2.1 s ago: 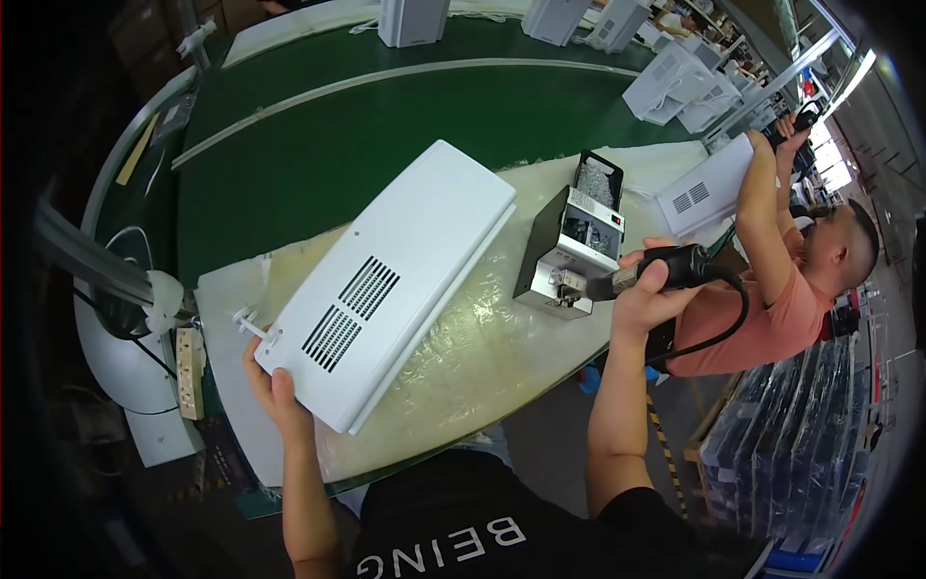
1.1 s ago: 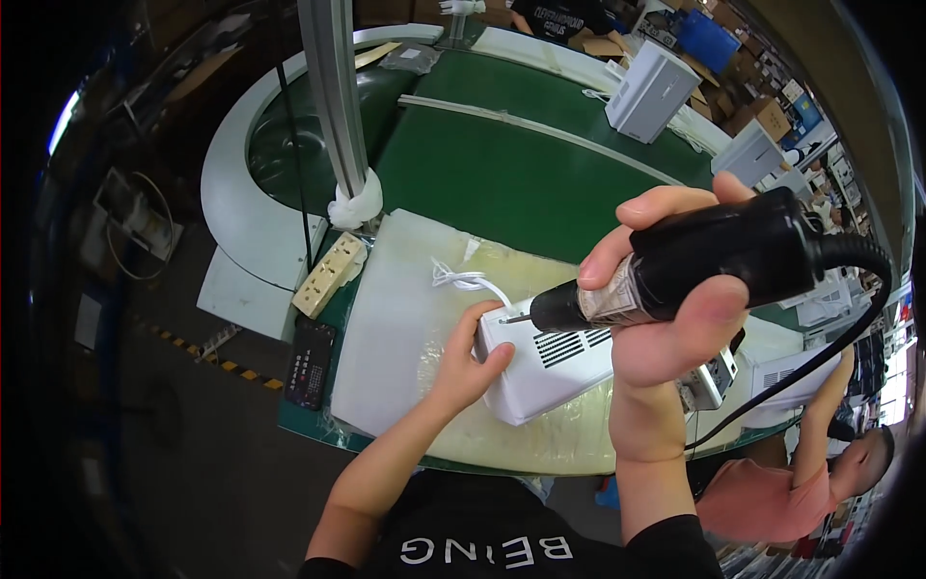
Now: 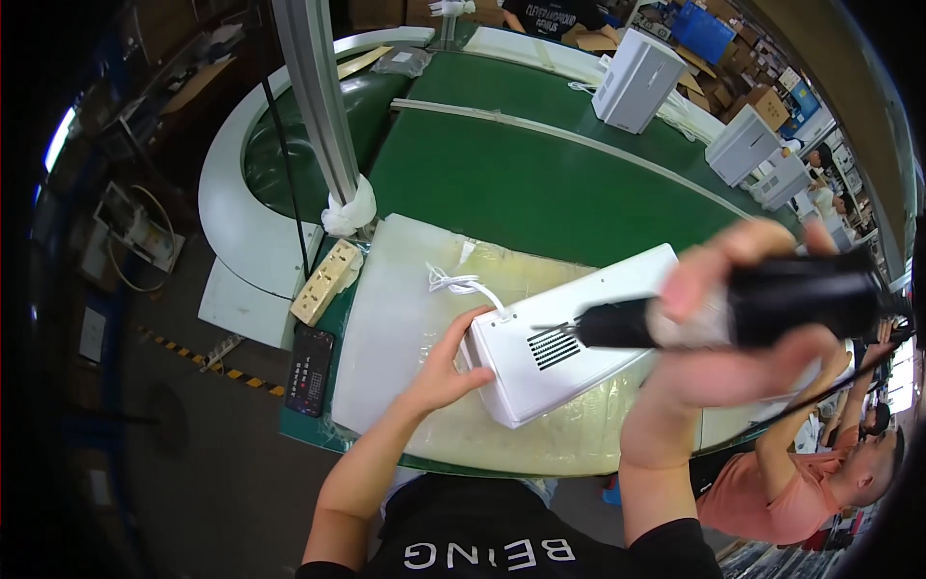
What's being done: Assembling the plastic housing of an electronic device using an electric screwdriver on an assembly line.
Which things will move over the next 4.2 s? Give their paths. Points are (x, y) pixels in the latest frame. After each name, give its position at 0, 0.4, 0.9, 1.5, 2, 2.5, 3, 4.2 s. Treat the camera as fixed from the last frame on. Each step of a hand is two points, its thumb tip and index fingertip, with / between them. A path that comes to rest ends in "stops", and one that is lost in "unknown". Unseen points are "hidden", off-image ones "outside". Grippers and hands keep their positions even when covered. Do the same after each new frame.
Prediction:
white plastic appliance housing with power cord: (576, 340) (587, 299) (626, 155) (654, 163) stops
black electric screwdriver: (723, 311) (708, 395) (603, 406) (606, 402) (608, 367) (640, 342) stops
left hand: (497, 372)/(484, 315) (503, 358)/(484, 308) (587, 146)/(589, 155) (643, 107)/(642, 106) (504, 303)/(510, 303) (486, 299)/(501, 303) (506, 316)/(500, 305) (492, 289)/(498, 292)
right hand: (821, 368)/(803, 209) (753, 390)/(741, 345) (619, 368)/(597, 360) (618, 369)/(592, 357) (611, 326)/(608, 334) (488, 293)/(493, 281) (495, 291)/(492, 286) (507, 287)/(503, 277)

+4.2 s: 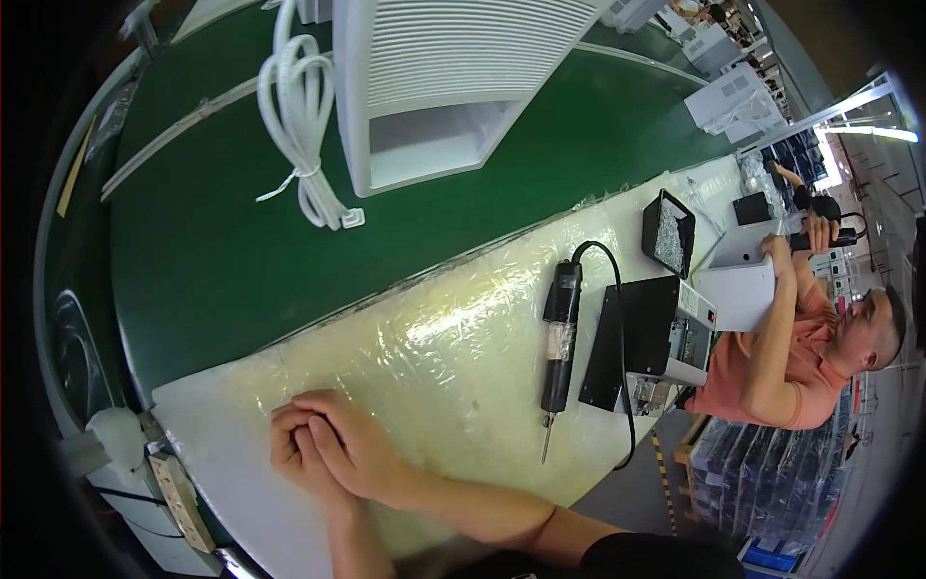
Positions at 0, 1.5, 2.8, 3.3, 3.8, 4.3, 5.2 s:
left hand: (306, 418)/(315, 420) (285, 381)/(291, 380) (303, 397)/(315, 401) (316, 404)/(325, 403) (313, 398)/(323, 396) stops
right hand: (318, 421)/(304, 403) (278, 409)/(279, 407) (321, 400)/(310, 393) (334, 396)/(320, 389) (328, 391)/(318, 382) stops

